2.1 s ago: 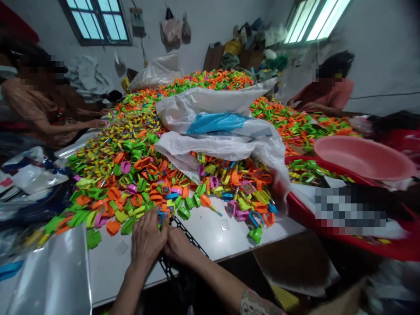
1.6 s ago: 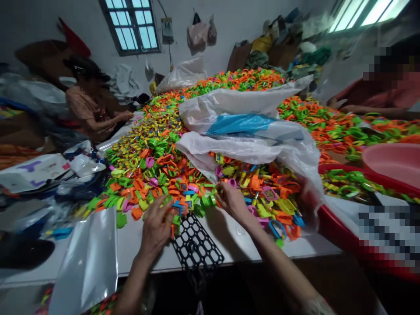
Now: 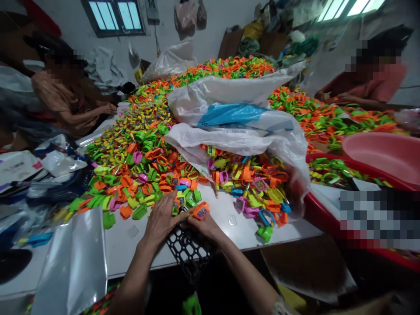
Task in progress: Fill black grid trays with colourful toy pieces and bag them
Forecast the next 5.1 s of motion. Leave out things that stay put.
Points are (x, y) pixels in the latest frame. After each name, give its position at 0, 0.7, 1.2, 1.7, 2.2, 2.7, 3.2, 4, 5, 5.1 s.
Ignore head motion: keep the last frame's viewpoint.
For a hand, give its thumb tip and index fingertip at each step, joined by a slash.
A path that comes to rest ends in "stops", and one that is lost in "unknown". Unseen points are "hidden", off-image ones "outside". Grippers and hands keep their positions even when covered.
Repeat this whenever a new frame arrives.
black grid tray: (186, 238) (184, 242) (187, 238) (186, 238) (181, 237) (177, 235) (188, 228) (184, 231) (188, 234) (191, 229)
orange toy watch: (201, 211) (179, 212) hidden hidden hidden hidden hidden hidden hidden hidden
orange toy watch: hidden hidden (209, 185) (197, 212) (179, 212) (151, 225) hidden hidden hidden hidden
pink toy watch: (224, 177) (224, 177) (224, 177) (224, 177) (224, 177) (204, 207) (173, 238) (162, 224) hidden hidden
left hand: (185, 211)/(179, 192) (186, 210)/(186, 201) (184, 205)/(182, 189) (192, 217)/(191, 199) (184, 213)/(186, 202) (153, 197)/(148, 190) (169, 204)/(161, 195) (160, 214)/(164, 200) (178, 221)/(177, 208) (180, 223)/(179, 209)
right hand: (187, 219)/(186, 220) (187, 220)/(184, 218) (215, 198)/(213, 192) (194, 219)/(194, 217) (188, 213)/(184, 210) (198, 212)/(196, 211) (172, 245)/(170, 244) (217, 193)/(213, 194) (180, 232)/(176, 229) (177, 231)/(172, 228)

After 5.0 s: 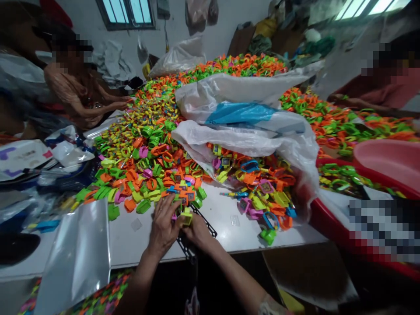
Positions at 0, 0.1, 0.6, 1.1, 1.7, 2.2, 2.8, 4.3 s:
yellow toy watch: hidden hidden hidden (205, 211) (219, 195) (219, 195) (219, 195) (204, 207)
left hand: (183, 215)/(183, 202) (186, 217)/(185, 203) (181, 210)/(181, 200) (182, 205)/(186, 199) (181, 209)/(185, 201) (180, 211)/(183, 204) (179, 210)/(184, 204) (189, 213)/(190, 202)
right hand: (184, 226)/(180, 223) (181, 225)/(177, 222) (225, 172)/(221, 172) (212, 216)/(213, 219) (229, 193)/(224, 192) (227, 185)/(222, 181) (216, 222)/(213, 221) (196, 221)/(199, 219)

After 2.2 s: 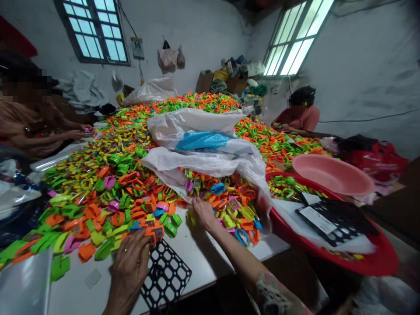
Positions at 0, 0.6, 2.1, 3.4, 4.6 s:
black grid tray: (160, 267) (157, 272) (159, 276) (159, 267) (153, 268)
yellow toy watch: (191, 215) (191, 215) (174, 236) hidden hidden
blue toy watch: (218, 189) (218, 189) (218, 189) (210, 199) (180, 235)
pink toy watch: hidden hidden hidden (192, 215) (157, 234)
left hand: (146, 247)/(150, 237) (145, 246)/(151, 238) (157, 247)/(158, 234) (165, 244)/(166, 222) (160, 238)/(160, 222)
right hand: (198, 207)/(193, 203) (188, 251)/(185, 250) (166, 256)/(169, 252) (197, 220)/(195, 218) (200, 239)/(201, 239)

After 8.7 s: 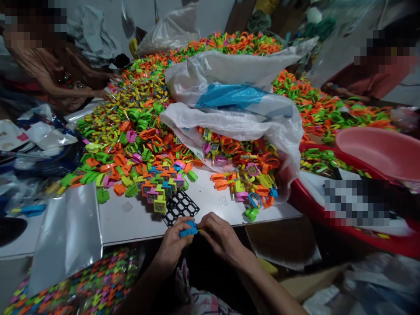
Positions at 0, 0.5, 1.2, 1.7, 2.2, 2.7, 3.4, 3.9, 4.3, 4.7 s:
blue toy watch: (188, 229) (186, 227) (178, 215) (190, 250) (185, 246) (189, 249) (189, 251) (189, 252) (194, 204) (179, 205)
left hand: (193, 235)/(194, 235) (190, 232)/(192, 228) (177, 218)/(178, 207) (187, 247)/(191, 247) (189, 252)/(190, 254) (195, 256)/(195, 258) (193, 258)/(194, 262) (194, 255)/(194, 260) (167, 221)/(163, 203) (164, 200)/(168, 186)
right hand: (202, 231)/(198, 230) (202, 221)/(199, 224) (192, 213)/(190, 215) (199, 249)/(195, 250) (199, 251)/(194, 250) (204, 251)/(199, 250) (200, 254)/(196, 250) (199, 252)/(197, 248) (200, 213)/(197, 212) (176, 213)/(171, 210)

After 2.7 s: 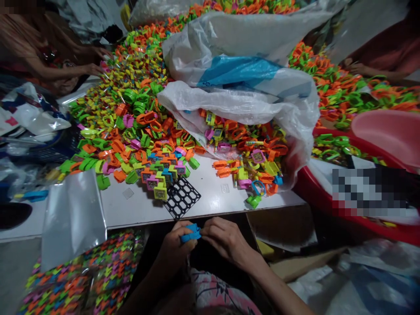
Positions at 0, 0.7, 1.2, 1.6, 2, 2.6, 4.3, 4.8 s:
blue toy watch: (191, 234) (190, 235) (190, 236) (196, 191) (180, 192) (164, 174) hidden hidden
orange toy watch: (220, 164) (220, 164) (220, 164) (220, 164) (220, 164) (220, 162) (173, 185) (174, 185)
left hand: (196, 241)/(196, 242) (194, 242)/(195, 245) (195, 239)/(196, 244) (168, 208)/(163, 190) (164, 187)/(169, 173) (170, 186)/(171, 179) (175, 189)/(175, 178) (178, 187)/(177, 180)
right hand: (205, 237)/(200, 235) (201, 239)/(197, 235) (200, 237)/(199, 233) (202, 200)/(198, 199) (178, 199)/(172, 197) (221, 170)/(215, 167) unknown

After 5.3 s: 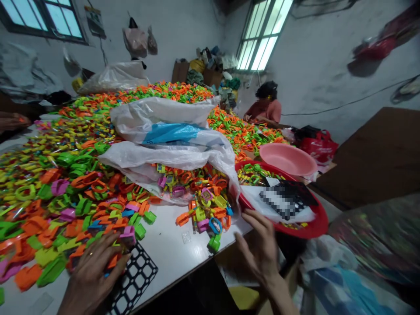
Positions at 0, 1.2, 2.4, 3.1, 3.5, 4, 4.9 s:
black grid tray: (128, 271) (112, 287) (106, 292) (103, 295) (103, 301) (109, 293) (102, 293)
orange toy watch: (113, 261) (90, 283) (86, 288) (83, 288) (80, 291) (89, 283) hidden
pink toy watch: (203, 225) hidden (156, 238) (151, 255) (153, 249) (139, 261) (113, 268)
blue toy watch: (215, 227) (162, 216) hidden (151, 226) (151, 226) (151, 226) (141, 216)
left hand: (126, 261)/(122, 252) (111, 274)/(109, 268) (111, 279)/(108, 265) (112, 276)/(111, 265) (111, 281)/(110, 264) (116, 276)/(117, 254) (119, 269)/(120, 249)

